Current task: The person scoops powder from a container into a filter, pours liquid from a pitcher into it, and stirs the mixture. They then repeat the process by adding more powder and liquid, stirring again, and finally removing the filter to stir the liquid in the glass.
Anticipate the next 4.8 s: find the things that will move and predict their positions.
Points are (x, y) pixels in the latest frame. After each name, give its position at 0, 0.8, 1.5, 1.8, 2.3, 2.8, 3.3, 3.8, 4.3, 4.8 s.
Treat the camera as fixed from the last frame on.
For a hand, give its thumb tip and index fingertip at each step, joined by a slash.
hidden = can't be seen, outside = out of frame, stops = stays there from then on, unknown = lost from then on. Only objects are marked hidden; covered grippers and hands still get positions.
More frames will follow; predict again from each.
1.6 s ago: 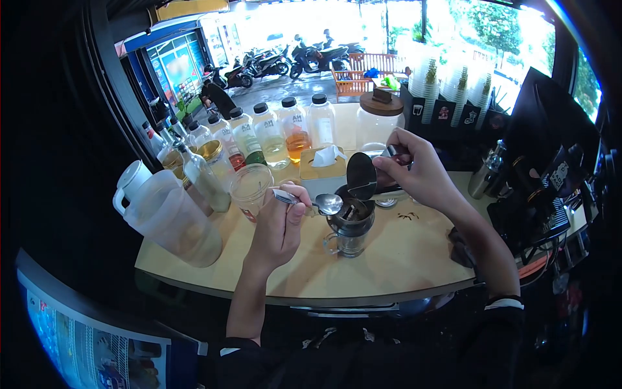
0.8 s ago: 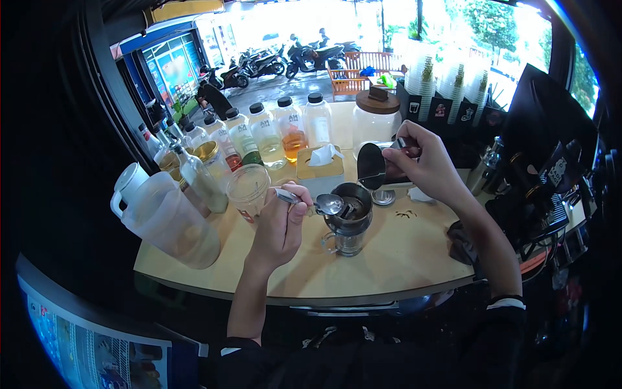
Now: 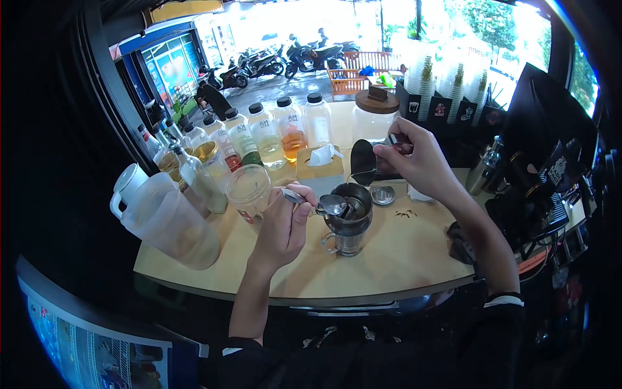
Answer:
metal spoon: (313, 203) (326, 195) (326, 192) (327, 193) (343, 199) (360, 206) (370, 200) (377, 200) (375, 191) (376, 189)
small steel pitcher: (377, 161) (406, 185) (388, 212) (385, 214) stops
metal drip coffee filter: (348, 208) (348, 208) (348, 208) (348, 208) (348, 208) (348, 207) (349, 199) (347, 193) stops
left hand: (309, 199)/(311, 200) (322, 195)/(324, 194) (315, 191)/(319, 189) (322, 191)/(326, 187) (358, 207)/(357, 191) (323, 196)/(329, 204) (320, 188)/(327, 197) (325, 184)/(323, 191) unknown
right hand: (378, 146)/(393, 144) (411, 163)/(423, 169) (401, 196)/(405, 203) (401, 200)/(405, 200) (372, 209)/(365, 193) (373, 225)/(370, 215) (382, 217)/(387, 211) (405, 185)/(394, 184) (396, 165)/(384, 172) (399, 167)/(388, 173)

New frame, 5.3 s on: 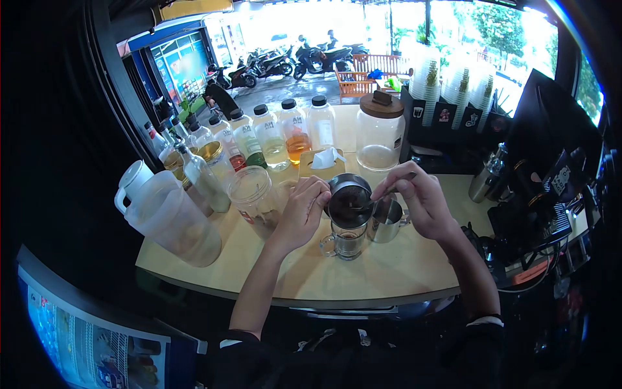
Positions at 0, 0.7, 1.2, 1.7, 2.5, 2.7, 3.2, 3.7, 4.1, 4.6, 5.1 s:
metal spoon: (377, 197) (376, 193) (364, 206) (358, 201) (369, 208) (372, 203) (367, 220) (364, 219) (364, 216) (359, 220) (381, 201)
right hand: (395, 180)/(385, 182) (386, 166)/(377, 172) (369, 184)/(361, 184) (370, 176)/(365, 180) (388, 180)/(378, 183) (393, 174)/(384, 178) (395, 193)/(384, 196) (388, 196)/(377, 195) (383, 187)/(375, 189) (369, 194)/(365, 195) (393, 175)/(383, 182)

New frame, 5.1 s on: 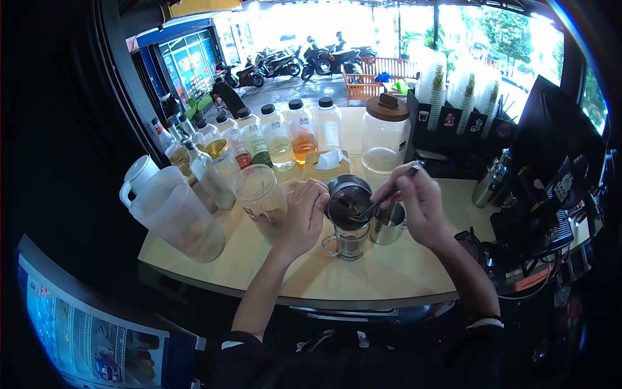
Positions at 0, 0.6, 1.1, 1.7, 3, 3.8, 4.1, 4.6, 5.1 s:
metal spoon: (382, 198) (383, 202) (444, 197) (423, 247) (413, 248) stops
small steel pitcher: (388, 223) (388, 223) (388, 223) (388, 223) (401, 205) (371, 171) (368, 175) (374, 173) (375, 173)
left hand: (328, 192)/(326, 198) (328, 196)/(326, 202) (325, 192)/(324, 200) (319, 187)/(321, 199) (320, 203)/(319, 210) (327, 206)/(326, 212) (326, 207)/(324, 212) (329, 209)/(326, 213) (334, 210)/(331, 215)
right hand: (396, 176)/(386, 183) (416, 180)/(401, 182) (488, 198)/(482, 195) (426, 269)/(427, 262) (423, 189)/(422, 199) (378, 151)/(395, 157) (374, 155)/(392, 158) (379, 154)/(397, 158) (377, 155)/(397, 159)

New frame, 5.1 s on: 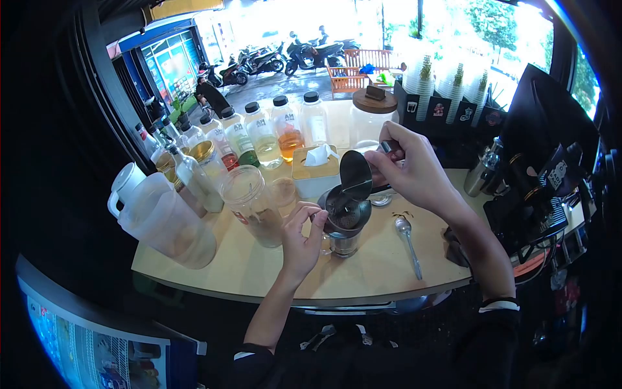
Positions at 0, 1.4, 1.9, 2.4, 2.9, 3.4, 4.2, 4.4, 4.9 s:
small steel pitcher: (368, 172) (369, 180) (377, 174) (380, 170) (397, 176) (392, 214) (378, 219) stops
metal drip coffee filter: (345, 211) (338, 203) (340, 206) (340, 206) (335, 202) (338, 205) (342, 212) (345, 215) (336, 212)
left hand: (325, 209)/(323, 214) (330, 212)/(324, 212) (326, 213)/(320, 213) (324, 209)/(318, 210) (313, 198)/(312, 205) (311, 197)/(313, 204) (315, 198)/(320, 207) (319, 199)/(323, 207) (279, 208)/(263, 195)
right hand: (369, 151)/(390, 154) (369, 160)/(389, 160) (379, 155)/(398, 157) (381, 150)/(401, 153) (409, 152)/(420, 163) (407, 193)/(411, 203) (396, 205)/(399, 215) (395, 207)/(396, 215) (401, 209)/(404, 205)

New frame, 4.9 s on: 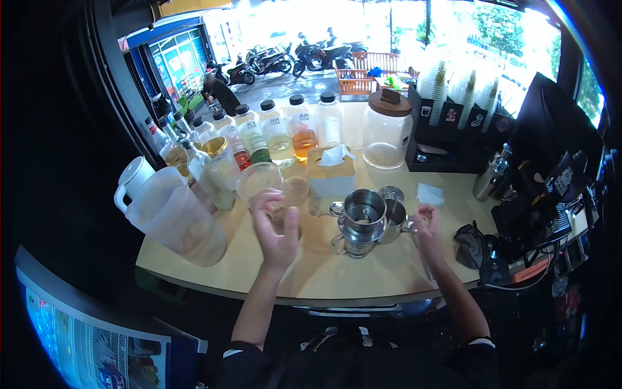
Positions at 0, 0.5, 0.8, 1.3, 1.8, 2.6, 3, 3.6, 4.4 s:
clear plastic powder container: (264, 194) (271, 201) (280, 222) (285, 234) (290, 238) (294, 227) (293, 225) (294, 225) (288, 223)
white plastic spoon: hidden hidden hidden hidden (270, 240) (285, 238) (292, 232) (294, 242) (364, 204)
left hand: (300, 206)/(284, 192) (293, 223)/(262, 188) (305, 240)/(272, 199) (308, 248)/(266, 210) (301, 239)/(268, 210) (308, 239)/(269, 206) stops
right hand: (415, 211)/(418, 207) (306, 199)/(303, 186) (275, 230)/(276, 225) (289, 247)/(286, 240) (297, 259)/(293, 252) (313, 237)/(307, 233) (322, 232)/(315, 231) (323, 241)/(318, 236) (395, 213)/(389, 208)

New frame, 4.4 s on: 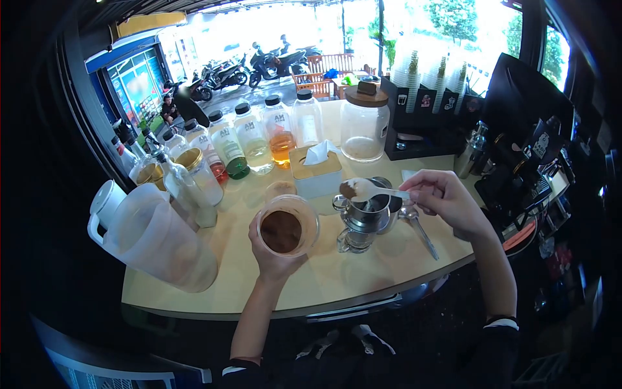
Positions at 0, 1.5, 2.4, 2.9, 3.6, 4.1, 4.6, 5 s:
clear plastic powder container: (288, 227) hidden (285, 225) (285, 223) (263, 208) stops
white plastic spoon: (374, 191) (395, 193) (389, 201) (307, 213) hidden hidden hidden hidden
right hand: (408, 193)/(400, 191) (426, 201)/(417, 197) (420, 205)/(412, 203) (345, 208)/(335, 203) (298, 208)/(298, 195) (407, 198)/(406, 189) (409, 205)/(408, 203) (409, 193)/(409, 200)

